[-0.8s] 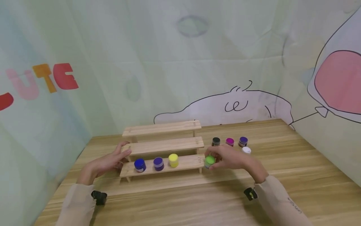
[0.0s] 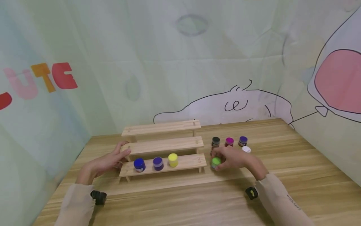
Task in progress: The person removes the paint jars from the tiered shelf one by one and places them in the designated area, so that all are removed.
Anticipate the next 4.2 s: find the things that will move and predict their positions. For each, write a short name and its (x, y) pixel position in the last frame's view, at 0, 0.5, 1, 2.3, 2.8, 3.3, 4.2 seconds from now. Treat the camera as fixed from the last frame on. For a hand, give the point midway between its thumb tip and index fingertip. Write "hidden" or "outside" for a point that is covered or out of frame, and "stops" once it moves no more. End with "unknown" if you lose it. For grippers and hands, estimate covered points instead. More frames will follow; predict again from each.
right hand: (207, 164) (209, 166) (207, 166) (186, 157) (173, 158) (164, 160) (166, 161)

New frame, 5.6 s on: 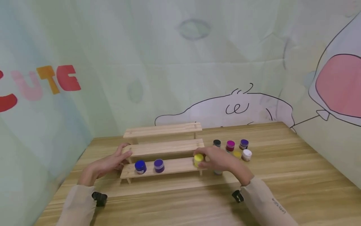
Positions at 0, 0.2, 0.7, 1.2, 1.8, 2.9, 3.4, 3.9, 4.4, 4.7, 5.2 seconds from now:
bright yellow paint jar: (199, 160) (202, 160) (211, 160) (217, 162) (226, 160) (231, 167) stops
right hand: (188, 160) (192, 159) (202, 160) (208, 162) (217, 162) (222, 167) (217, 159) (207, 152) (192, 149) (179, 150) (164, 154)

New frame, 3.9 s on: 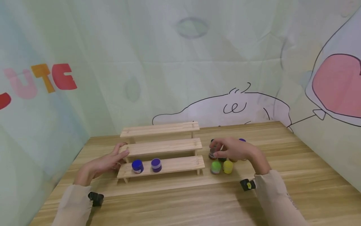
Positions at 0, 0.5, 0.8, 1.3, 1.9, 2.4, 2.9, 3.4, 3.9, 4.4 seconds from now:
purple paint jar: (156, 165) (156, 165) (156, 165) (156, 165) (156, 166) (156, 166) (160, 165) (167, 165) (179, 164) (188, 163)
right hand: (205, 152) (189, 148) (177, 150) (162, 153) (149, 165) (146, 167) (150, 168) (157, 167) (169, 165) (178, 165)

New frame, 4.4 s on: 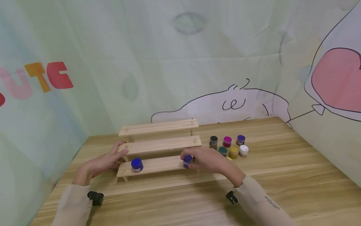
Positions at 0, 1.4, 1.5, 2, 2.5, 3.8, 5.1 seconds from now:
purple paint jar: (188, 161) (219, 156) (223, 157) (233, 160) (241, 161) (239, 163) hidden
right hand: (178, 163) (211, 156) (214, 156) (224, 159) (233, 161) (228, 159) (184, 148)

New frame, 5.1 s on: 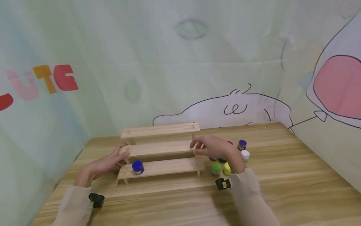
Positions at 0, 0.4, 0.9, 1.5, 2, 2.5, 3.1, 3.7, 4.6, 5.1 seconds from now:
blue paint jar: (138, 168) (138, 168) (138, 168) (138, 168) (138, 168) (141, 169) (155, 168) (171, 167) (197, 165) (211, 161)
right hand: (185, 151) (166, 154) (149, 159) (135, 168) (131, 169) (133, 168) (146, 168) (161, 166) (187, 165) (202, 162)

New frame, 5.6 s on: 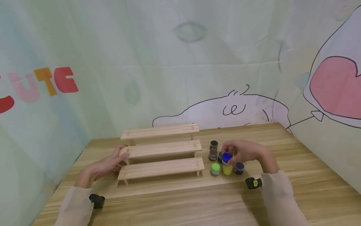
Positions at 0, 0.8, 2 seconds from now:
blue paint jar: (227, 159) (248, 162) (246, 177)
right hand: (217, 159) (238, 162) (241, 171)

